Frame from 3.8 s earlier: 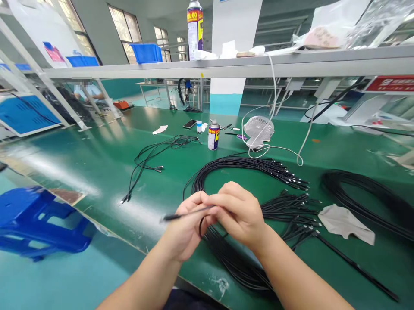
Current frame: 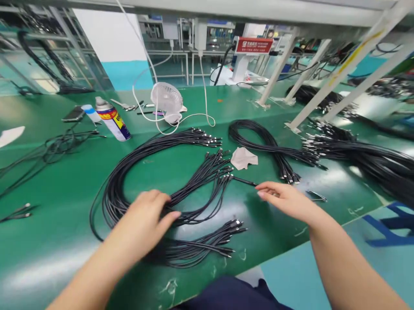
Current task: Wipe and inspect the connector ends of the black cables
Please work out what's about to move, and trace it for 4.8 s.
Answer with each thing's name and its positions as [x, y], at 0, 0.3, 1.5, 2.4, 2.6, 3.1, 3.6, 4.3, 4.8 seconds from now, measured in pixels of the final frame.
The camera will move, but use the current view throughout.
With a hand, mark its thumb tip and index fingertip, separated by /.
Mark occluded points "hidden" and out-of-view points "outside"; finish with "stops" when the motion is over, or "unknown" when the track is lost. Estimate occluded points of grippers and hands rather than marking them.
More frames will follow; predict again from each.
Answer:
thin black craft knife: [245, 182] [246, 178] hidden [234, 157] [230, 160] [225, 151] [226, 154] [228, 156] [230, 157]
small bunch of black USB cables: [214, 195] [221, 188] [224, 188] [216, 179] [211, 179] stops
left hand: [191, 209]/[183, 207] [228, 191]/[217, 187] [230, 185]/[228, 190] [228, 173]/[228, 180] [224, 170]/[224, 179] [220, 168]/[222, 176] [222, 168]/[224, 176] [222, 169]/[224, 178] [222, 171]/[220, 179]
right hand: [258, 190]/[255, 188] [244, 179]/[244, 176] unknown

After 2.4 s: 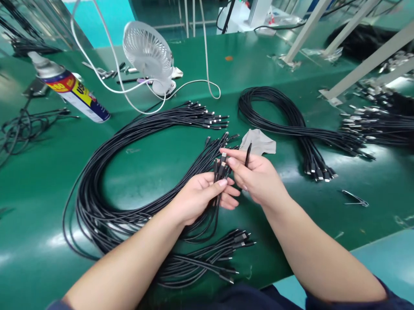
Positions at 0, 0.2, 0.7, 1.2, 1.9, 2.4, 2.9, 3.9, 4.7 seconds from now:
thin black craft knife: [247, 161] [239, 165] [240, 163] [245, 172] [248, 174] [250, 175] [256, 176] [260, 180] [262, 183]
small bunch of black USB cables: [216, 184] [209, 183] [205, 182] [206, 179] [207, 179] [207, 179] [208, 179] [212, 182] [212, 183]
left hand: [234, 180]/[233, 185] [228, 173]/[227, 182] [222, 170]/[225, 180] [224, 172]/[227, 181] [225, 172]/[227, 181] [225, 173]/[222, 183] [226, 174]/[222, 182] [227, 175]/[223, 183] [228, 175]/[224, 179]
right hand: [226, 157]/[219, 151] [220, 163]/[213, 154] [236, 163]/[227, 160] [235, 171]/[225, 172] [235, 173]/[224, 172] [233, 173]/[224, 171] [236, 174]/[224, 170] [234, 176]/[225, 174] [232, 177]/[225, 175]

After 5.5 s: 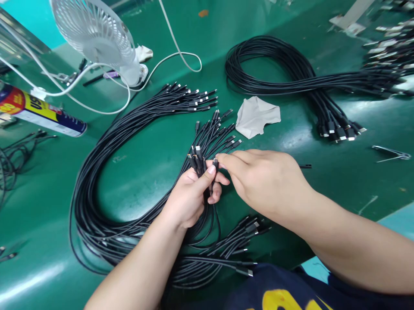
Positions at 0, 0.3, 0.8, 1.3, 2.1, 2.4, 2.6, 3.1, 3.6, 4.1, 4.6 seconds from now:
thin black craft knife: [264, 166] [263, 166] [265, 166] [264, 166] [264, 166] [261, 164] [258, 165] [246, 166] [251, 154] [258, 162] [263, 165]
right hand: [228, 165]/[221, 163] [230, 164]/[219, 160] [231, 165]/[219, 160] [230, 165]/[219, 160] [231, 164]/[220, 161] [233, 165]/[220, 160] [235, 164]/[222, 162] [221, 162]/[219, 167] [226, 154]/[227, 158] [231, 154]/[225, 152] [231, 164]/[219, 161]

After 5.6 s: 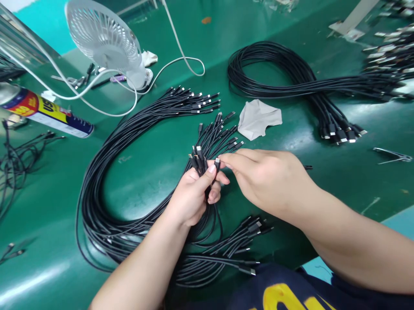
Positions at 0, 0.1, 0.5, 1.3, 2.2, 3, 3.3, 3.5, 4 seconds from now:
thin black craft knife: [266, 165] [266, 165] [267, 166] [249, 163] [259, 167] [264, 166] [268, 166] stops
left hand: [222, 165]/[224, 168] [223, 165]/[224, 171] [223, 165]/[224, 172] [225, 166]/[227, 180] [232, 173]/[225, 172] stops
right hand: [235, 163]/[224, 162] [234, 164]/[224, 163] [235, 164]/[224, 163] [225, 163]/[223, 165] [230, 167]/[223, 168] [232, 167]/[222, 170] [234, 167]/[223, 168] stops

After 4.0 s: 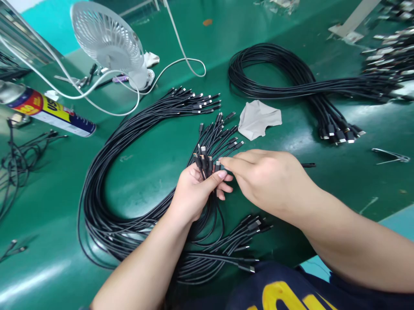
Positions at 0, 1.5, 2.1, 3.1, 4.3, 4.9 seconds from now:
thin black craft knife: [268, 165] [252, 158] [248, 160] [247, 157] [246, 161] [248, 154]
small bunch of black USB cables: [209, 183] [210, 184] [211, 183] [214, 184] [212, 185] [217, 187]
left hand: [231, 171]/[226, 171] [233, 174]/[225, 174] [232, 171]/[223, 166] [229, 170]/[229, 177] [235, 175]/[224, 172] [235, 175]/[238, 173]
right hand: [236, 167]/[223, 166] [229, 155]/[230, 165] [226, 157]/[230, 167] [223, 158]/[229, 169] [222, 160]/[228, 169] [222, 150]/[227, 156]

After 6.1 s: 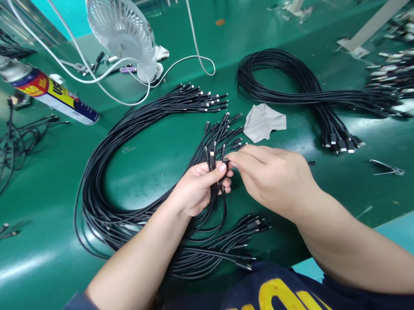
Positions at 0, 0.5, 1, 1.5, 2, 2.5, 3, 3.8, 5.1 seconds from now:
thin black craft knife: [271, 162] [273, 161] [278, 160] [280, 160] [274, 163] [274, 164] [273, 163] [255, 163] [257, 162]
left hand: [232, 166]/[231, 169] [233, 166]/[229, 171] [234, 167]/[231, 171] [233, 167]/[233, 169] [234, 167]/[231, 171] [233, 167]/[233, 168] [233, 166]/[232, 170] [236, 168]/[234, 172] [238, 171]/[241, 178]

